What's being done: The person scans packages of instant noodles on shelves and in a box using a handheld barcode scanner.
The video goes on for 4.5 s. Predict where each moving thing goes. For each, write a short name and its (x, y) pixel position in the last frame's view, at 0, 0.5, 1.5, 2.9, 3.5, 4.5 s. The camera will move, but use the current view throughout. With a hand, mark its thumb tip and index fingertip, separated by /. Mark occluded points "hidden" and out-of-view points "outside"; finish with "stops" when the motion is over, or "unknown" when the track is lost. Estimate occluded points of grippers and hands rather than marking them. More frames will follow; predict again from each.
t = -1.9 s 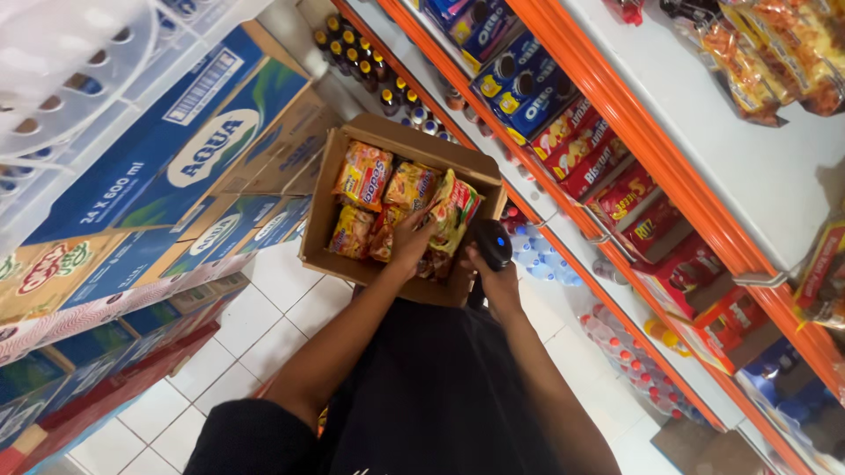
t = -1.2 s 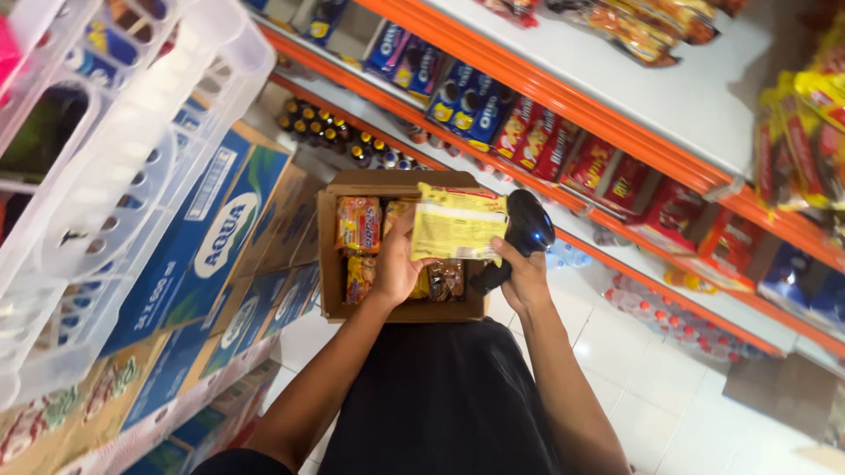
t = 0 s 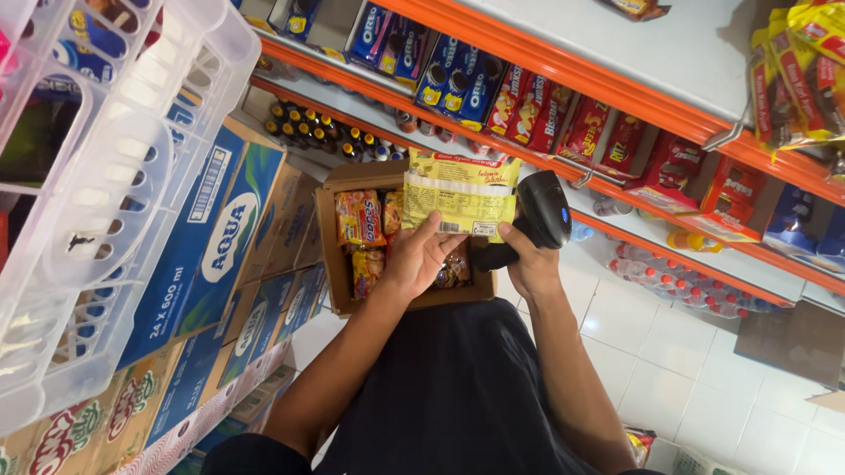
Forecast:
black handheld barcode scanner: (540, 214) (551, 212) (470, 246) (664, 315) outside outside
yellow Indomie Ayam Bawang noodle packet: (459, 194) (471, 189) (450, 152) (583, 285) outside outside
left hand: (434, 213)/(451, 196) (439, 207)/(451, 183) (419, 179)/(436, 158) (547, 272)/(562, 243) outside/(843, 291) outside
right hand: (501, 228)/(516, 198) (513, 225)/(530, 196) (445, 268)/(447, 260) (633, 315)/(634, 293) outside outside

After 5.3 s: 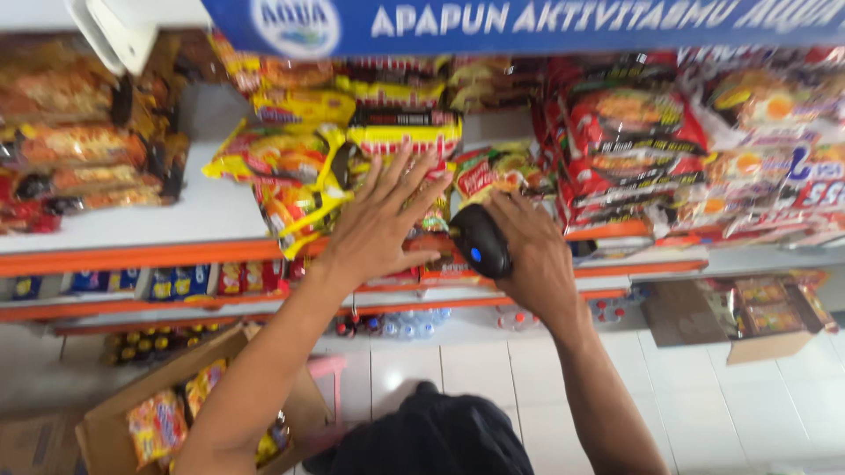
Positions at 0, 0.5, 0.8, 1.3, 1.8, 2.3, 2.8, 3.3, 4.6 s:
black handheld barcode scanner: (481, 241) (475, 217) (476, 197) (477, 185) (487, 310) (322, 345) (310, 349) (267, 335) (184, 346)
yellow Indomie Ayam Bawang noodle packet: (499, 181) (504, 153) (501, 135) (502, 126) hidden hidden hidden hidden hidden
yellow and red Sedaap noodle packet: (224, 407) (224, 407) (224, 407) (224, 407) (224, 407) (224, 407) (259, 379) (205, 386) (73, 386)
left hand: (433, 262)/(446, 176) (440, 228)/(428, 143) (437, 226)/(426, 142) (439, 233)/(437, 157) (380, 336)/(378, 332) (258, 389)/(260, 384) (279, 384)/(248, 383) (213, 386)/(237, 383) (120, 388)/(127, 369)
right hand: (488, 256)/(492, 202) (484, 239)/(491, 185) (474, 228)/(482, 170) (468, 217)/(482, 170) (443, 302)/(439, 296) (308, 361)/(314, 347) (295, 361)/(308, 349) (252, 356)/(260, 338) (166, 381)/(170, 349)

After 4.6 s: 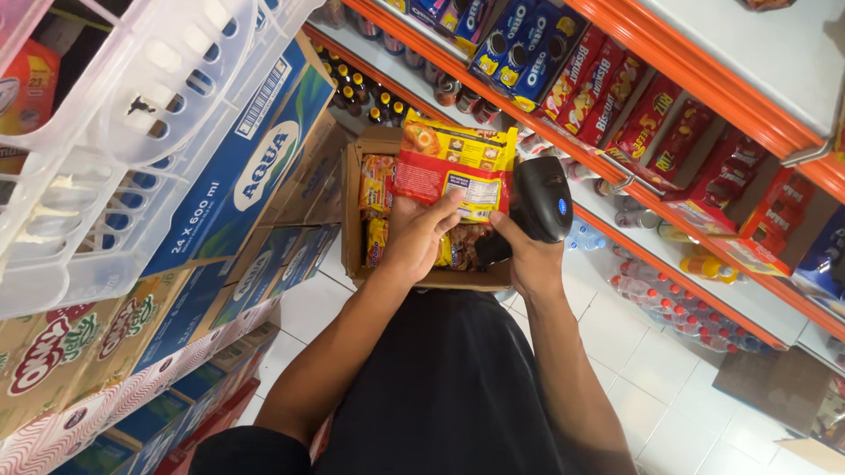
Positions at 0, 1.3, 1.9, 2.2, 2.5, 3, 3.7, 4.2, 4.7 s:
black handheld barcode scanner: (540, 202) (544, 241) (542, 241) (608, 205) (615, 204) (619, 205) (606, 125) outside outside
yellow and red Sedaap noodle packet: (454, 166) (465, 156) (460, 158) (510, 213) (514, 210) (505, 202) outside outside outside
left hand: (456, 192)/(451, 169) (488, 186)/(469, 161) (484, 191)/(460, 156) (501, 234)/(507, 226) (442, 209)/(452, 168) (462, 190)/(469, 162) outside outside outside
right hand: (493, 219)/(513, 189) (519, 268)/(520, 253) (506, 271)/(507, 253) (579, 240)/(577, 195) (555, 227)/(585, 194) (566, 225)/(600, 184) (582, 140)/(671, 42) outside outside

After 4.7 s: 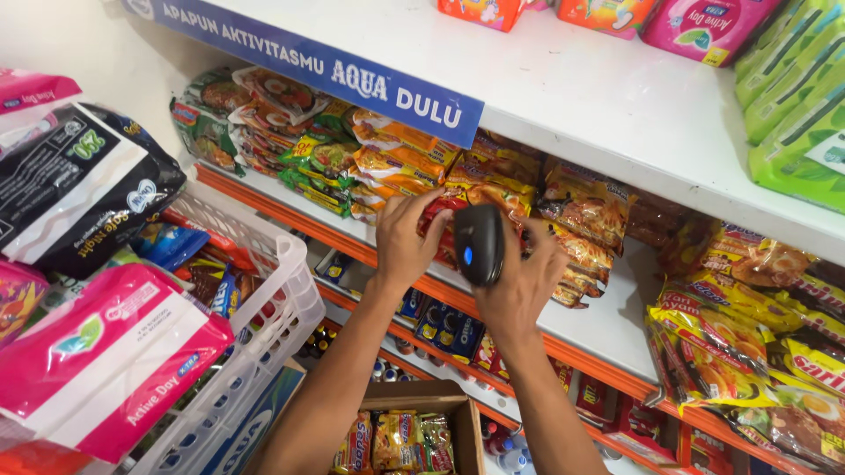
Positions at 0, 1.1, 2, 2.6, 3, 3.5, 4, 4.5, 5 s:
black handheld barcode scanner: (478, 244) (466, 425) (485, 452) (483, 448) (484, 445) (477, 405) (489, 401) (505, 425) (498, 424)
yellow and black Sedaap noodle packet: (396, 439) (396, 439) (405, 408) (403, 410) (402, 407) (395, 430) (372, 446) outside outside
left hand: (450, 212)/(443, 188) (410, 438)/(413, 437) (407, 427)/(414, 432) (409, 423)/(416, 421) (413, 419)/(415, 423) (423, 456)/(420, 440) (404, 433)/(382, 408) (409, 439)/(404, 413) (405, 444)/(403, 418)
right hand: (479, 254)/(511, 218) (457, 459)/(461, 444) (472, 455)/(474, 451) (470, 455)/(473, 452) (471, 452)/(471, 449) (472, 408)/(467, 414) (459, 428)/(471, 403) (457, 444)/(472, 427) (456, 453)/(471, 426)

